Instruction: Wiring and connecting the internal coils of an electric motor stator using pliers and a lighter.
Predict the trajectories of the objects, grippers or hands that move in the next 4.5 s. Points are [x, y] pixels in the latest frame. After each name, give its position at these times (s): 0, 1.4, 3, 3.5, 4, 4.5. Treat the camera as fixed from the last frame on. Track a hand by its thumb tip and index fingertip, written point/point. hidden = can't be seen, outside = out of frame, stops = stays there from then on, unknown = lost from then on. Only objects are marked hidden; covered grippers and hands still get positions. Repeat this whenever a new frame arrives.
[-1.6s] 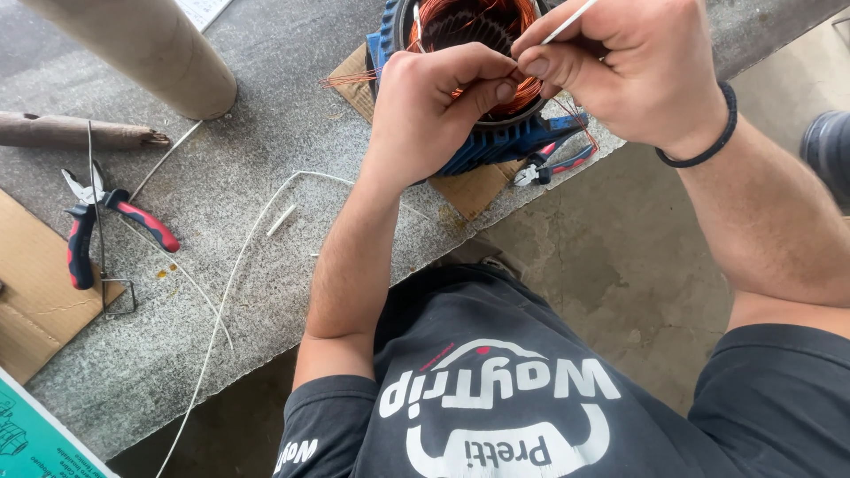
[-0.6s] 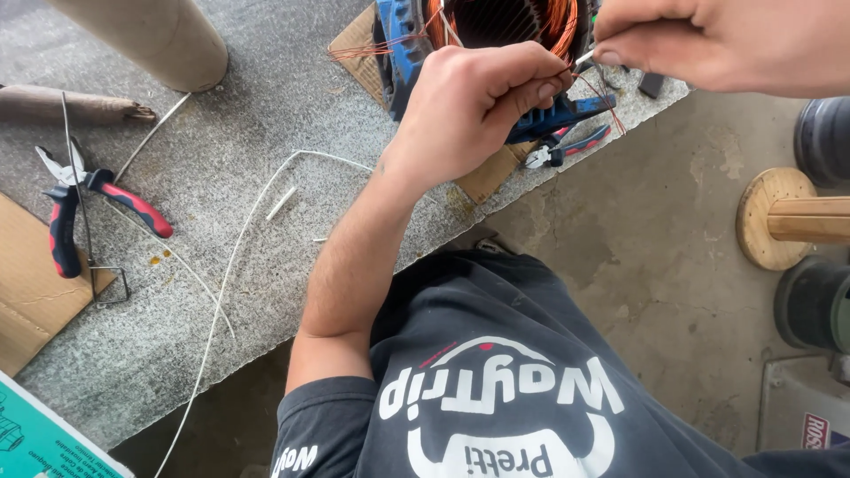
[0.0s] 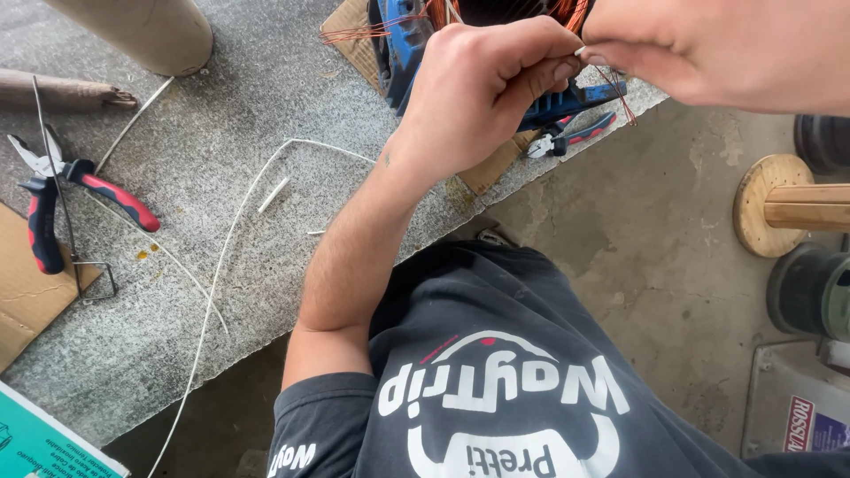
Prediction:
white insulating sleeve: [580, 52] hidden [561, 67] [587, 80] [623, 97] [685, 82]
left hand: [569, 66]/[575, 51] [557, 74]/[560, 63] [512, 84]/[530, 64] [547, 89]/[545, 91] [586, 113]/[598, 96] [603, 108]/[619, 88]
right hand: [591, 70]/[576, 51] [577, 81]/[581, 63] [587, 81]/[569, 76] unknown

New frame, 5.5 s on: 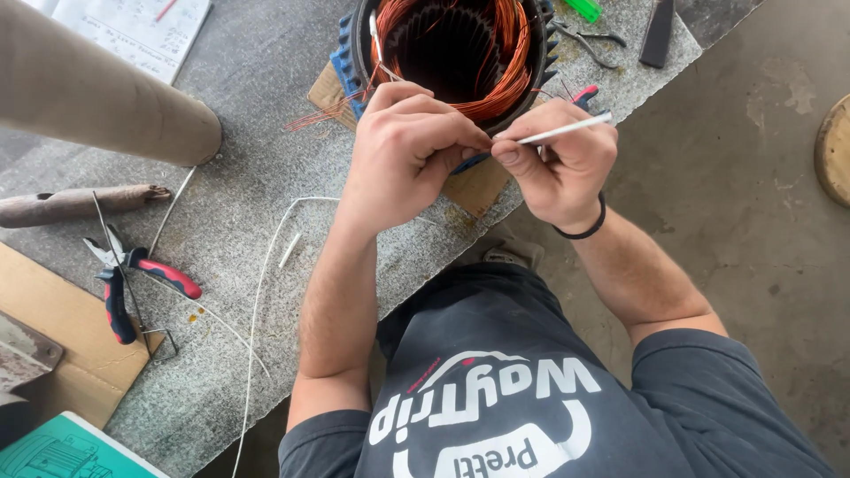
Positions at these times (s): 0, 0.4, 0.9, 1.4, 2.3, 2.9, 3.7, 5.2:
white insulating sleeve: [564, 129] [560, 173] [541, 196] [505, 178] [494, 174] [520, 171] [514, 163] [507, 162]
left hand: [473, 145]/[479, 141] [467, 153]/[482, 140] [458, 156]/[475, 142] [472, 158]/[483, 145] [486, 163]/[495, 149] [478, 151]/[485, 145] [470, 161]/[495, 140] [470, 149]/[485, 145]
right hand: [489, 149]/[503, 140] [481, 154]/[502, 144] [519, 172]/[516, 160] [508, 185]/[512, 176] [496, 177]/[502, 167] [549, 207]/[563, 171] [526, 168]/[527, 158] [502, 173]/[520, 159]

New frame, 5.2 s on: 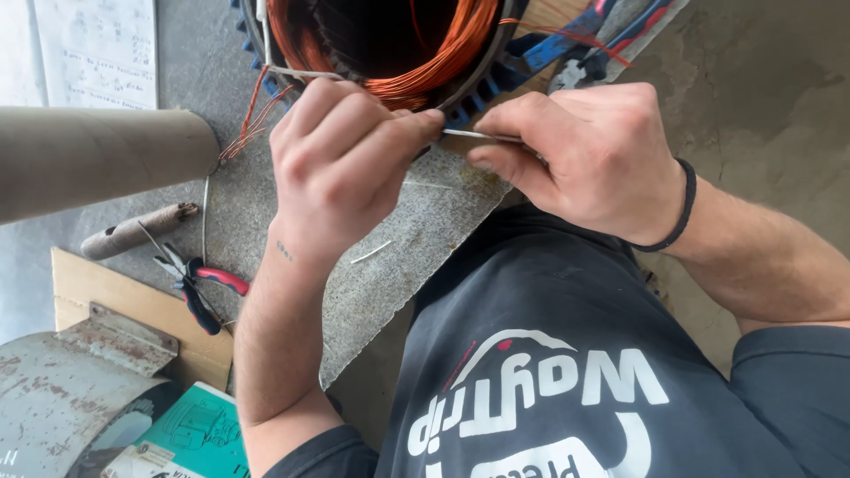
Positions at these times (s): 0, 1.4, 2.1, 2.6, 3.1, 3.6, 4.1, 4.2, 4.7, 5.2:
white insulating sleeve: [478, 135] [330, 53] hidden hidden [291, 61] [251, 58] [227, 73] [222, 70] [231, 97] [246, 102]
small needle-nose pliers: hidden hidden [477, 32] [477, 32] [477, 32] [477, 32] [441, 12] [459, 17] outside hidden
left hand: [419, 127]/[433, 121] [349, 81]/[332, 78] [345, 88]/[328, 91] [348, 88]/[330, 80] [313, 67]/[300, 52] [273, 72]/[267, 53] [262, 93]/[244, 58] [258, 100]/[235, 52] [250, 115]/[243, 60] [258, 138]/[249, 86]

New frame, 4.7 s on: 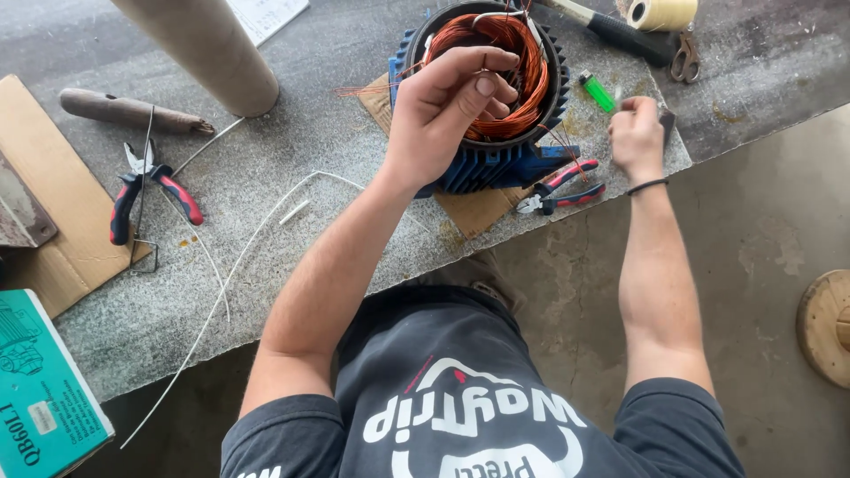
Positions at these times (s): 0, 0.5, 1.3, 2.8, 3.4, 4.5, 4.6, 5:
white insulating sleeve: [483, 69] [488, 77] [496, 90] [484, 107] [488, 109] hidden hidden hidden
small needle-nose pliers: [619, 104] hidden [404, 100] hidden [595, 101] [585, 102] [582, 104] [587, 99]
left hand: [488, 84]/[508, 59] [490, 96]/[508, 71] [485, 92]/[496, 74] [484, 123]/[492, 114] [481, 113]/[490, 102] [481, 140]/[491, 129] [482, 143]/[492, 130] [495, 143]/[490, 116]
right hand: [623, 110]/[625, 103] [544, 94]/[561, 84] [530, 87]/[529, 22] [525, 117]/[541, 141] [526, 121]/[542, 151] [534, 152]/[531, 164] [537, 151]/[532, 161] [545, 151]/[535, 161]

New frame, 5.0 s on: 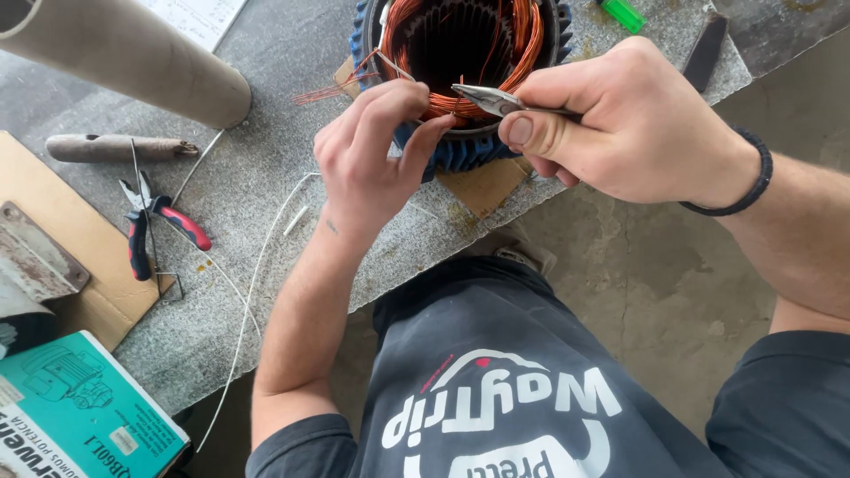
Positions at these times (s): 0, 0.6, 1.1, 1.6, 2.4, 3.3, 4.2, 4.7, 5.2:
white insulating sleeve: hidden hidden hidden hidden hidden [473, 144] [483, 144] [474, 115] [455, 133]
small needle-nose pliers: [499, 102] [491, 114] [487, 114] [483, 108] [490, 111] [571, 93] [664, 89] [692, 57] [716, 80]
left hand: [457, 123]/[439, 96] [460, 114]/[446, 123] [457, 115]/[448, 122] [450, 115]/[443, 117] [448, 114]/[448, 105] [438, 109]/[441, 91] [441, 144]/[435, 103] [456, 131]/[462, 118] [421, 183]/[413, 177]
right hand: [506, 130]/[503, 139] [493, 142]/[502, 151] [492, 142]/[494, 150] [490, 137]/[515, 160] [504, 141]/[521, 150] [613, 104]/[604, 93] [650, 76]/[644, 86] [677, 65]/[664, 72] [691, 89]/[681, 97]

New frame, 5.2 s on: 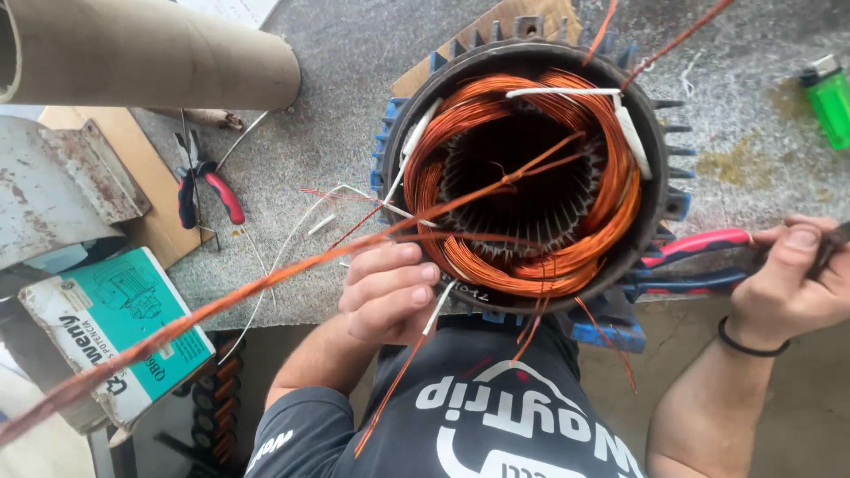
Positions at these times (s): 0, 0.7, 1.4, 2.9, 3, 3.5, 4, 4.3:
small needle-nose pliers: [834, 242] [827, 235] [727, 457] stops
blue motor stator with copper coils: [522, 186] [522, 186] [548, 169] [531, 193] [527, 192] [521, 221] [484, 234] [484, 234]
small cardboard square: [491, 33] [491, 33] [491, 33] [451, 422] [451, 436] outside stops
left hand: [426, 282]/[415, 286] [429, 336]/[410, 292] [475, 291]/[425, 174] [352, 291]/[341, 242] [348, 291]/[336, 253] [482, 363]/[485, 351] [613, 256]/[591, 259] [531, 296]/[549, 310]
right hand: [797, 238]/[781, 236] [794, 197]/[782, 186] [722, 343]/[700, 277] [533, 252]/[580, 236] [537, 244]/[573, 229] [629, 234]/[651, 255] outside [722, 221]/[730, 222]

